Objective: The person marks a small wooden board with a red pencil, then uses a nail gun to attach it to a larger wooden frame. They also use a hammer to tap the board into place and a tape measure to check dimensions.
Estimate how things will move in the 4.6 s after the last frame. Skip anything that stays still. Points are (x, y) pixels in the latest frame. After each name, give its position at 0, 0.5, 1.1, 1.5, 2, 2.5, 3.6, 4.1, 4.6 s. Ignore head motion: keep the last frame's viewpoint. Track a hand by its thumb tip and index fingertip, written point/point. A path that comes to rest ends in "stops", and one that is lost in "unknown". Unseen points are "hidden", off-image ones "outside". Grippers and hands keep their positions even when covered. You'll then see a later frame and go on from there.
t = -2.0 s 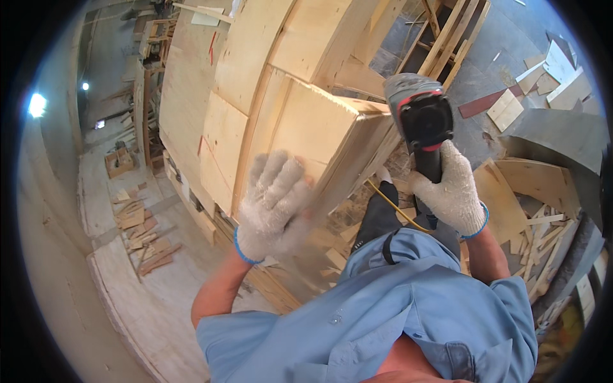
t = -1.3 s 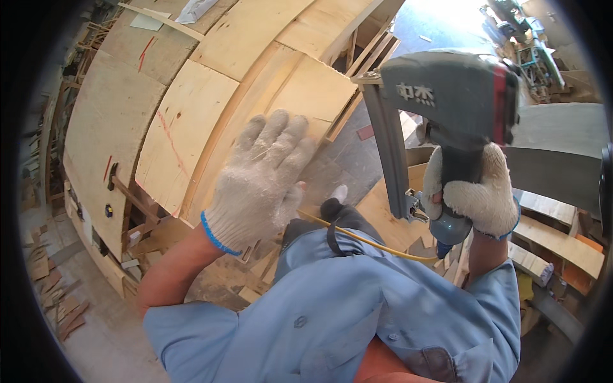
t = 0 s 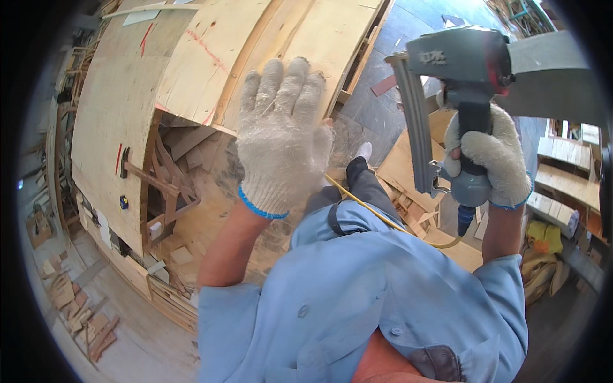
grey pneumatic nail gun: (460, 96) (378, 122) outside outside (371, 23) (348, 52) (380, 192) (318, 220) (417, 159)
left hand: (319, 122)/(320, 77) (316, 116)/(315, 72) (318, 125)/(314, 79) (321, 125)/(318, 81) (228, 173)/(238, 152) (267, 185)/(280, 183) (274, 182)/(282, 181) (280, 203)/(286, 202) (279, 188)/(284, 187)
right hand: (462, 140)/(451, 118) (389, 164)/(383, 141) outside outside (399, 68)/(396, 49) (366, 110)/(370, 89) (401, 246)/(379, 219) (348, 231)/(313, 202) (450, 208)/(407, 149)

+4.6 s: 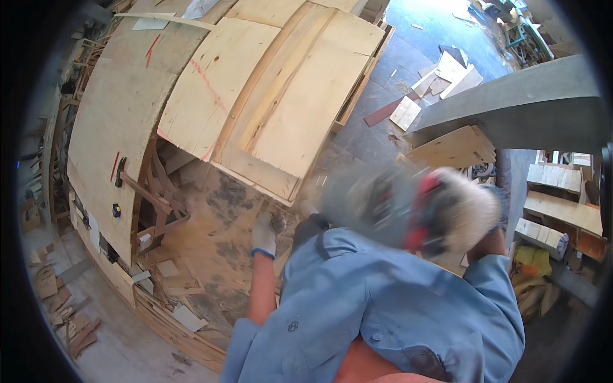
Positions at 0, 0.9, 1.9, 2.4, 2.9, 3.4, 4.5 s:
grey pneumatic nail gun: (397, 209) (331, 239) (136, 135) stops
claw hammer with wooden handle: (140, 190) (140, 190) (140, 190) (170, 136) (400, 154) (401, 105) (382, 36)
left hand: (269, 213)/(274, 213) (276, 216)/(283, 216) (161, 197)/(163, 197) (203, 260)/(209, 247) (223, 85)/(225, 68) (221, 93)/(223, 77) (216, 98)/(219, 85)
right hand: (423, 255)/(389, 200) (346, 264)/(341, 244) (137, 175)/(139, 166) (158, 227)/(168, 213) (412, 202)/(429, 197) (414, 170)/(426, 162) (385, 92)/(398, 99)

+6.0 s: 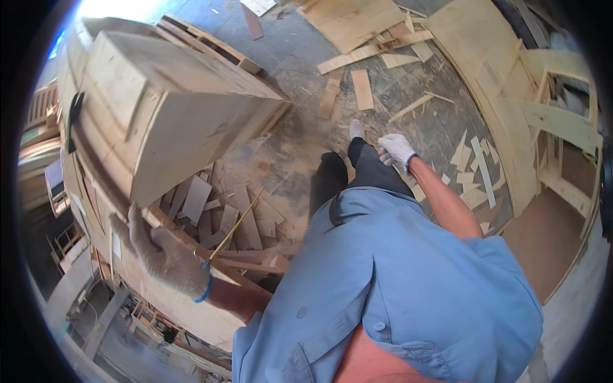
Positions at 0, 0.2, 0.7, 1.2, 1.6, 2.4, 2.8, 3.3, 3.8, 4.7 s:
left hand: (153, 234)/(133, 205) (145, 239)/(129, 218) (304, 165)/(305, 158) (306, 153)/(308, 151) (340, 178)/(342, 177) (363, 201)/(364, 202) (387, 228)/(386, 226) (395, 215)/(388, 217) (383, 218)/(376, 224) (420, 208)/(413, 214)
right hand: (380, 140)/(380, 146) (383, 149)/(383, 155) (392, 171)/(389, 176) (397, 197)/(392, 200) (415, 205)/(410, 207) (412, 212)/(407, 219) (412, 209)/(411, 217) (421, 193)/(420, 196) (412, 211)/(408, 216) (421, 233)/(416, 233)

